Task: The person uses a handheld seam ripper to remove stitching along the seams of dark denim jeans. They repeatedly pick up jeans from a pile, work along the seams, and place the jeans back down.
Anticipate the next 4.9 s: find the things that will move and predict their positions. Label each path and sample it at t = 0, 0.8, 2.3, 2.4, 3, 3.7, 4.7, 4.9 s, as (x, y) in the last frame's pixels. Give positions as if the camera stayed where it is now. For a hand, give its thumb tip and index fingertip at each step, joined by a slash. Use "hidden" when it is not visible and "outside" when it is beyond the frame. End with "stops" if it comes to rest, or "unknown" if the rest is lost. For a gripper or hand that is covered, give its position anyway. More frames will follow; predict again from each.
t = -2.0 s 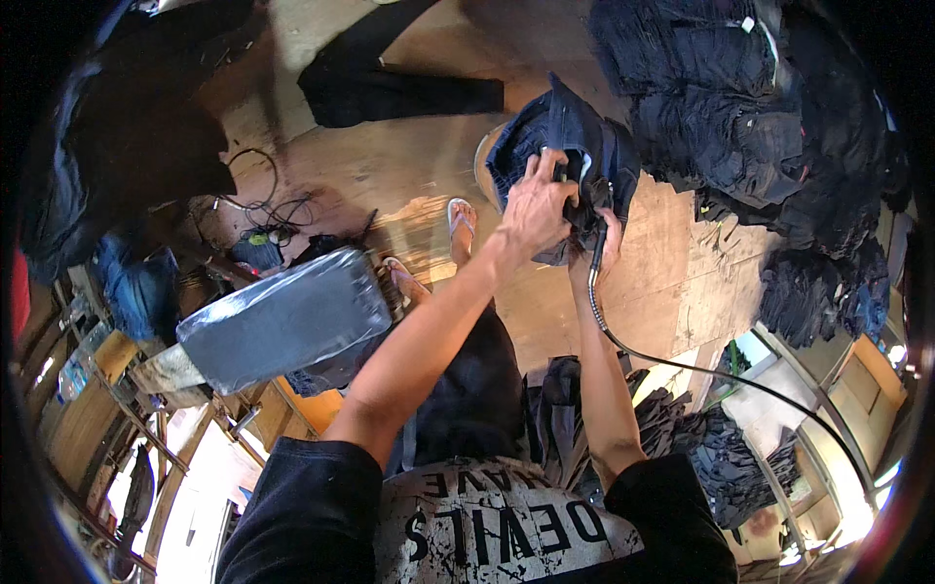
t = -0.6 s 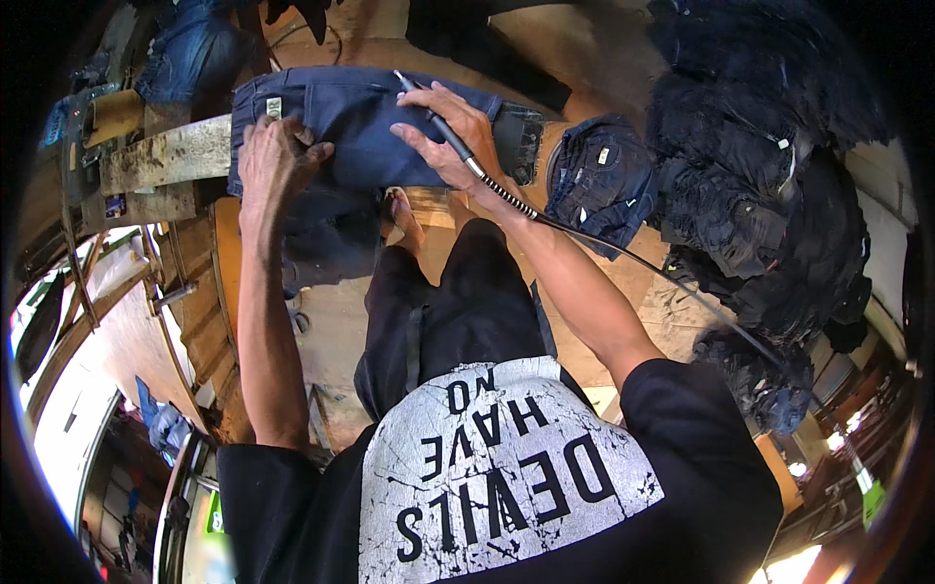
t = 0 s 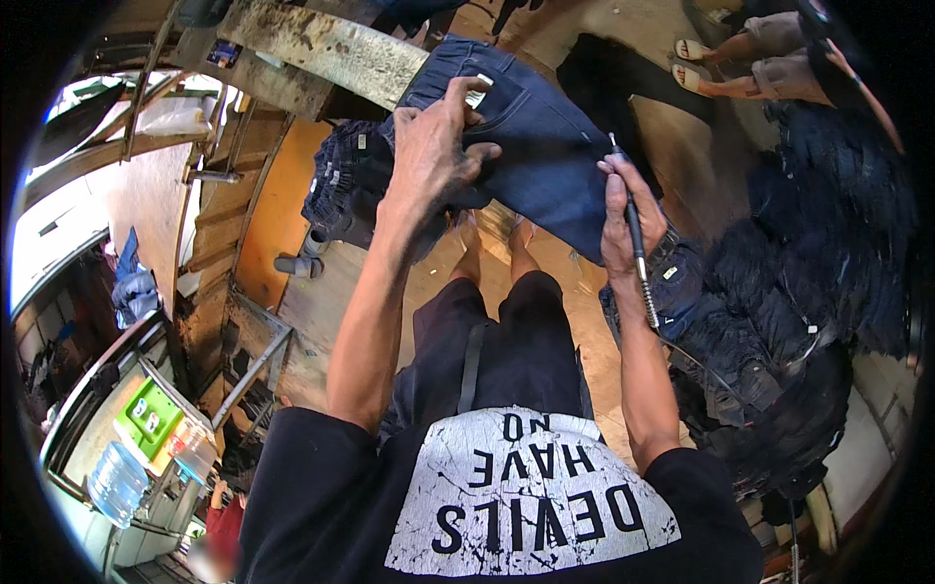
black corded pen-shaped rotary tool: (631, 212) (532, 179) (543, 169) (544, 168) (550, 164) (560, 160) (563, 161) (563, 167)
dark blue denim shorts: (519, 146) (527, 129) (528, 136) (530, 133) (526, 140) (522, 143) (516, 144) (515, 151)
left hand: (496, 151)/(479, 92) (489, 149)/(459, 99) (484, 150)/(451, 96) (485, 150)/(452, 97) (488, 151)/(457, 100) (485, 155)/(472, 106) stops
right hand: (609, 173)/(611, 158) (513, 165)/(514, 143) (530, 161)/(528, 134) (530, 159)/(529, 133) (535, 153)/(536, 126) (537, 145)/(544, 121) (539, 142)/(548, 123) (540, 150)/(547, 130)

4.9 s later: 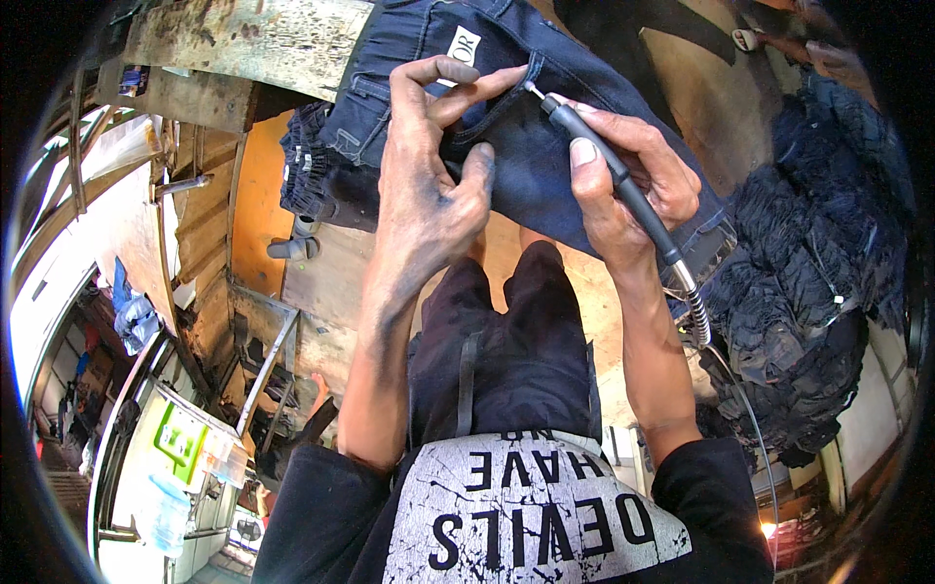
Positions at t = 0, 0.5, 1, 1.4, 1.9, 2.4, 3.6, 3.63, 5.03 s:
black corded pen-shaped rotary tool: (614, 172) (672, 215) (656, 216) (637, 233) (635, 232) (646, 217) (694, 228) (685, 234) (636, 244)
dark blue denim shorts: (533, 139) (439, 102) (428, 118) (424, 131) (431, 145) (434, 143) (472, 139) (472, 139) (484, 147)
left hand: (498, 151)/(469, 77) outside (631, 65)/(607, 40) (629, 59)/(600, 36) (626, 58)/(600, 36) (628, 59)/(605, 36) (538, 143)/(403, 144) (517, 178)/(380, 187) (510, 207)/(505, 206)
right hand: (577, 146)/(586, 111) (652, 176)/(659, 143) (634, 192)/(630, 169) (608, 221)/(600, 196) (605, 216)/(600, 192) (614, 197)/(612, 171) (667, 207)/(670, 178) (659, 211)/(663, 182) (614, 220)/(607, 194)

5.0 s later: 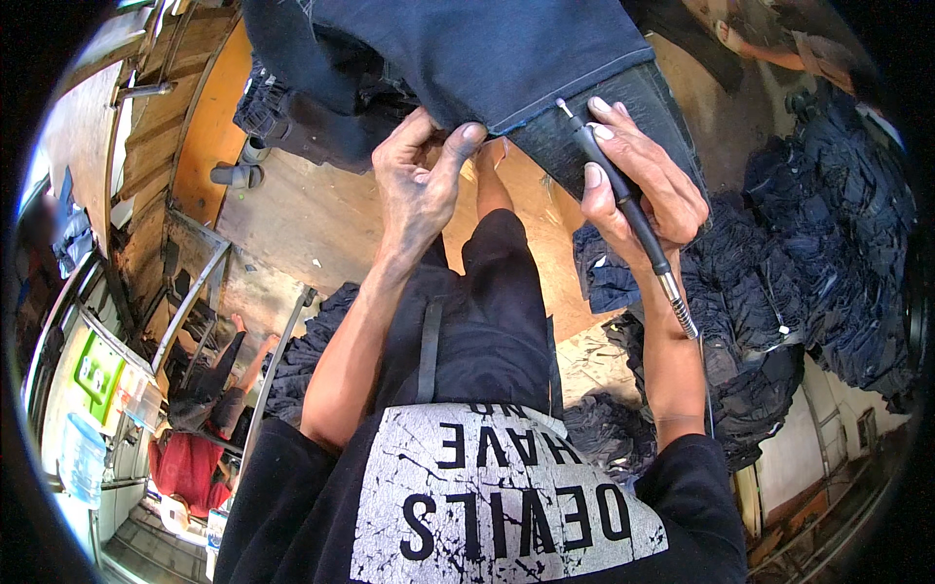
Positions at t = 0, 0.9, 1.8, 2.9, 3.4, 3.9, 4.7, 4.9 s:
black corded pen-shaped rotary tool: (618, 190) (648, 168) (641, 174) (591, 194) (616, 185) (682, 132) (741, 257) (805, 267)
dark blue denim shorts: (467, 58) (465, 48) (466, 54) (471, 57) (472, 50) (417, 23) (629, 141) (712, 237)
left hand: (479, 127)/(472, 129) (479, 127)/(463, 144) (477, 127)/(474, 127) (481, 127)/(476, 126) (477, 131)/(474, 131) (570, 190)/(543, 170) (538, 109)/(509, 73) (700, 175)/(683, 159)
right hand: (597, 160)/(597, 127) (628, 142)/(640, 113) (624, 148)/(634, 117) (574, 174)/(572, 140) (601, 160)/(603, 131) (607, 74)/(660, 49) (736, 226)/(749, 215) (819, 222)/(832, 228)

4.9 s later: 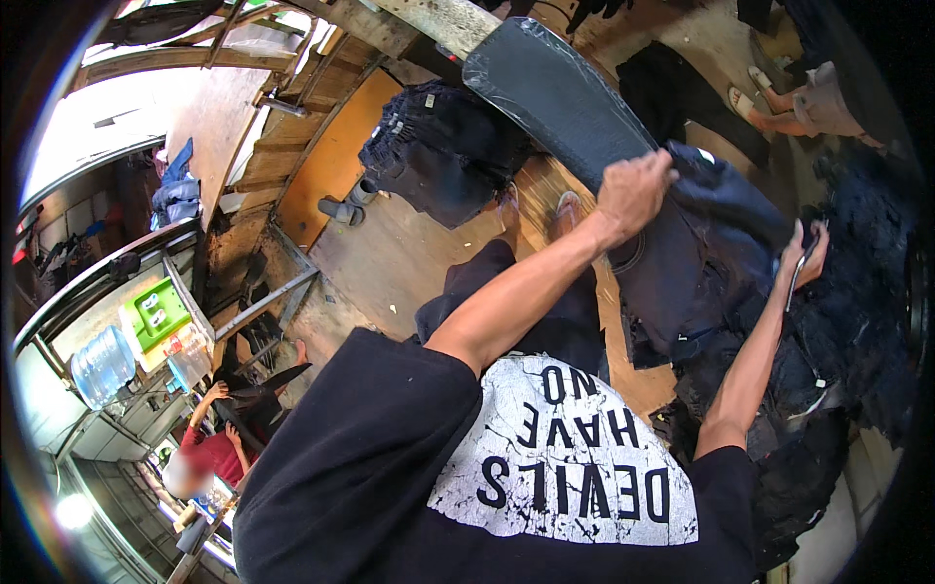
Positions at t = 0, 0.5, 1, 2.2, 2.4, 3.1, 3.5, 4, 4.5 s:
black corded pen-shaped rotary tool: (802, 263) (625, 183) (644, 161) (550, 118) (550, 117) (554, 111) (557, 107) (560, 102) (561, 100)
dark blue denim shorts: (709, 241) (566, 109) (562, 103) (539, 84) stops
left hand: (674, 178)/(660, 169) (526, 61)/(496, 38) (556, 107)/(538, 88) (515, 110)/(481, 63) (514, 109)/(480, 65) (516, 108)/(476, 66) (518, 108)/(478, 67) (520, 108)/(480, 68) (523, 113)/(501, 72)
right hand: (803, 217)/(816, 219) (595, 166)/(604, 150) (635, 138)/(646, 124) (538, 114)/(530, 94) (539, 113)/(531, 92) (544, 107)/(537, 86) (545, 103)/(540, 82) (546, 95)/(547, 78) (544, 93)/(546, 75)

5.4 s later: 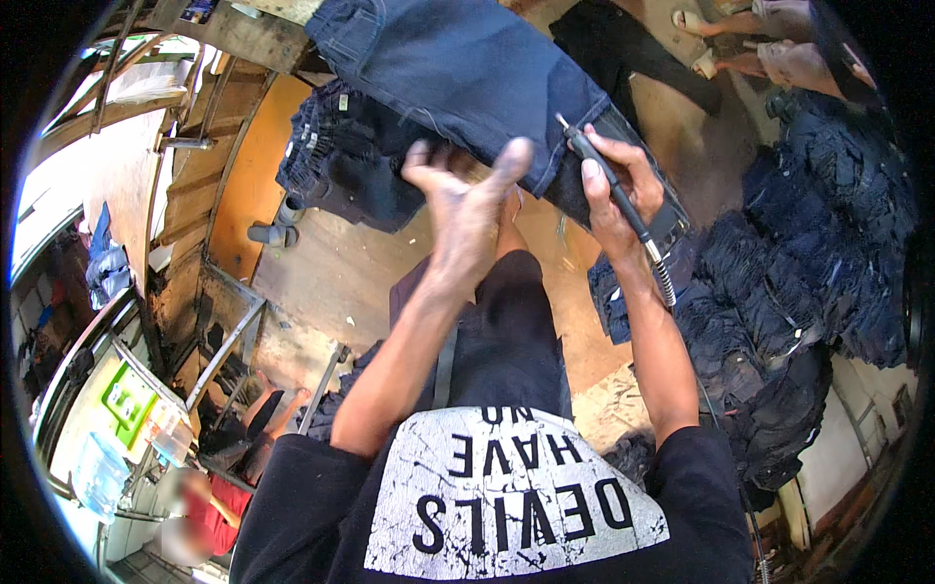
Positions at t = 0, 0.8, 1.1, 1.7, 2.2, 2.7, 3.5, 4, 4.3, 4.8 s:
black corded pen-shaped rotary tool: (609, 181) (595, 226) (593, 225) (602, 216) (592, 227) (610, 207) (605, 213) (616, 200) (626, 193) (632, 189)
dark blue denim shorts: (460, 80) (503, 125) (503, 131) (502, 129) (502, 131) (496, 125) (499, 134) (493, 131) stops
left hand: (513, 142)/(419, 142) (540, 188)/(496, 157) (540, 189)/(494, 146) (538, 188)/(494, 144) (539, 191)/(491, 144) (511, 180)/(476, 192) (514, 182)/(484, 188) (510, 183)/(482, 189) (510, 182)/(485, 183) (512, 183)/(475, 198)
right hand: (589, 160)/(594, 141) (577, 211)/(571, 191) (576, 212)/(570, 190) (587, 201)/(582, 176) (573, 215)/(568, 194) (595, 194)/(593, 172) (588, 200)/(583, 176) (599, 187)/(601, 164) (610, 180)/(612, 157) (615, 173)/(616, 150)

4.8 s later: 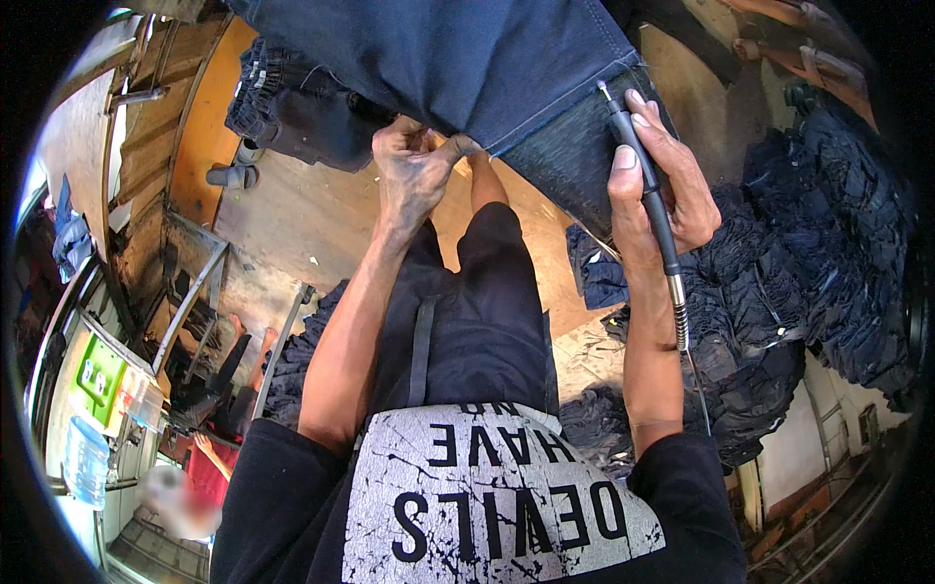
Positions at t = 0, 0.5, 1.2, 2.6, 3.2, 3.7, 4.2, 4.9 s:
black corded pen-shaped rotary tool: (646, 175) (622, 192) (580, 212) (694, 182) (659, 355) (415, 265) (599, 355) (627, 357)
dark blue denim shorts: (453, 61) (463, 65) (469, 63) outside (608, 219) (345, 66) (332, 50) (332, 50)
dark blue denim shorts: (595, 270) (595, 270) (595, 270) (595, 270) (595, 270) (595, 270) (595, 270) (729, 323)
left hand: (479, 136)/(429, 152) (480, 135)/(434, 153) (485, 135)/(445, 136) outside (599, 281)/(597, 255) (250, 185)/(229, 161) (449, 221)/(460, 199) (625, 243)/(636, 249)
right hand: (626, 147)/(633, 116) (602, 170)/(604, 133) (561, 194)/(554, 166) (696, 173)/(717, 161) (669, 332)/(674, 326) (392, 258)/(399, 234) (605, 329)/(612, 327) (627, 332)/(637, 336)

